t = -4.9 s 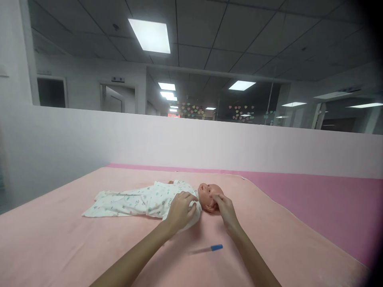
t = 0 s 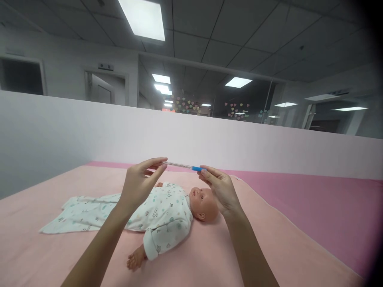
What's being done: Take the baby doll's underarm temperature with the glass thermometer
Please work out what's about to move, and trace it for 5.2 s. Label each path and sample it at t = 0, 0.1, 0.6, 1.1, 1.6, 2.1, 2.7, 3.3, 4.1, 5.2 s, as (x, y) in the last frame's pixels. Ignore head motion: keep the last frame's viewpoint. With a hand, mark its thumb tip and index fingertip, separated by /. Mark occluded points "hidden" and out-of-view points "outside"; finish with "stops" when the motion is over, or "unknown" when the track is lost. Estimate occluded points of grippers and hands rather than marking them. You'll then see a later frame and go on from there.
glass thermometer with blue cap: (184, 167) (185, 167) (184, 166) (185, 165) (184, 167) (186, 168) (188, 167) (187, 170) (181, 207) (196, 252)
left hand: (166, 166)/(166, 160) (167, 167)/(167, 160) (166, 166)/(167, 159) (166, 164)/(167, 159) (165, 164)/(167, 159) (168, 165)/(167, 161) (169, 165)/(168, 160) (168, 164)/(169, 160) (186, 181)/(182, 172) (184, 256)/(186, 252)
right hand: (202, 171)/(201, 167) (203, 171)/(201, 167) (205, 170)/(202, 165) (207, 168)/(201, 165) (205, 170)/(200, 169) (203, 173)/(201, 169) (208, 171)/(206, 167) (203, 176)/(202, 173) (186, 193)/(183, 170) (213, 257)/(208, 250)

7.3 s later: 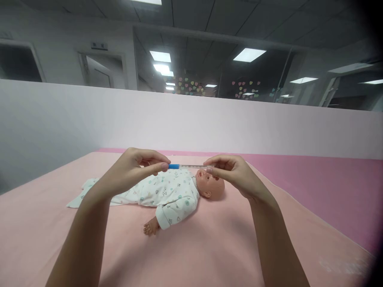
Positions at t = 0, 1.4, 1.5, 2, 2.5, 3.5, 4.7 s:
glass thermometer with blue cap: (189, 167) (226, 149) (284, 135) (301, 136) (224, 166) (201, 193) (231, 177)
left hand: (167, 165)/(169, 166) (155, 174)/(158, 169) (150, 187)/(154, 185) (152, 197)/(156, 200) (152, 198)/(155, 204) (153, 200)/(154, 207) (157, 207)/(153, 214)
right hand: (209, 169)/(205, 166) (250, 139)/(248, 143) (286, 138)/(290, 135) (285, 139)/(281, 144) (245, 159)/(241, 165) (222, 177)/(226, 185) (256, 163)/(254, 174)

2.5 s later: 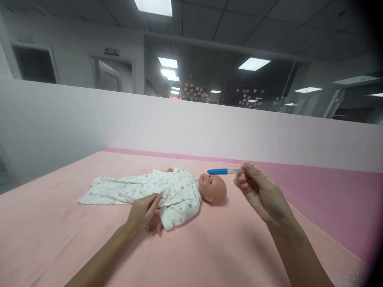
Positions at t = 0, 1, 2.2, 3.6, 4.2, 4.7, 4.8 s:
glass thermometer with blue cap: (229, 171) (205, 196) (235, 182) (210, 204) (224, 219) (218, 208) (217, 212)
left hand: (158, 198)/(160, 205) (159, 201)/(159, 207) (162, 208)/(158, 214) (162, 208)/(158, 215) stops
right hand: (248, 166)/(244, 171) (226, 182)/(229, 190) (258, 171)/(256, 180) (225, 188)/(219, 194) (225, 194)/(227, 204) (229, 206)/(229, 212) (230, 211)/(227, 212)

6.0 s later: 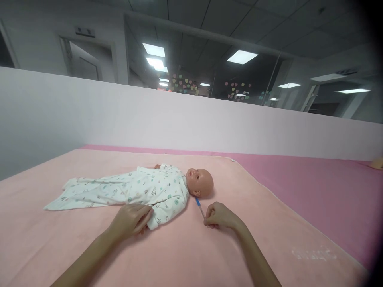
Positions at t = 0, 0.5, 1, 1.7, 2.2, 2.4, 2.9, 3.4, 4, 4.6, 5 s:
glass thermometer with blue cap: (201, 211) (200, 212) (197, 203) stops
left hand: (148, 212)/(146, 220) (147, 213)/(145, 220) (139, 208)/(144, 207) (162, 177)/(164, 180) (175, 174)/(176, 177) (176, 177)/(178, 177) (176, 173)/(178, 178) (176, 172)/(177, 177) (176, 172)/(178, 177) (170, 173)/(173, 172) (165, 174)/(166, 179)
right hand: (208, 224)/(209, 223) (205, 219)/(210, 226) (209, 199)/(211, 210) (193, 185)/(196, 194) (182, 173)/(180, 177) (181, 174)/(180, 179) (180, 175)/(180, 178) (181, 173)/(180, 177) (181, 173)/(181, 178) (186, 172)/(182, 172) (168, 178)/(166, 180)

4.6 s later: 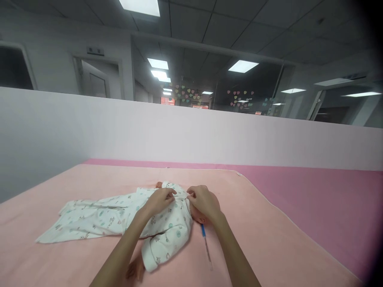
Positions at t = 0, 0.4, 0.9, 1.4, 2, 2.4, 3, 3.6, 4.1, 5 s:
left hand: (173, 197)/(177, 195) (168, 198)/(169, 203) (170, 194)/(172, 194) (170, 195)/(171, 194) (170, 194)/(171, 193) (170, 192)/(169, 196) (168, 195)/(169, 195) (150, 203)/(153, 204) (148, 200)/(149, 203) (152, 198)/(153, 201)
right hand: (191, 196)/(187, 195) (171, 202)/(169, 204) (170, 201)/(169, 201) (173, 202)/(170, 201) (172, 200)/(171, 204) (172, 198)/(171, 204) (172, 198)/(171, 201) (158, 209)/(156, 211) (155, 204)/(154, 204) (156, 202)/(154, 203)

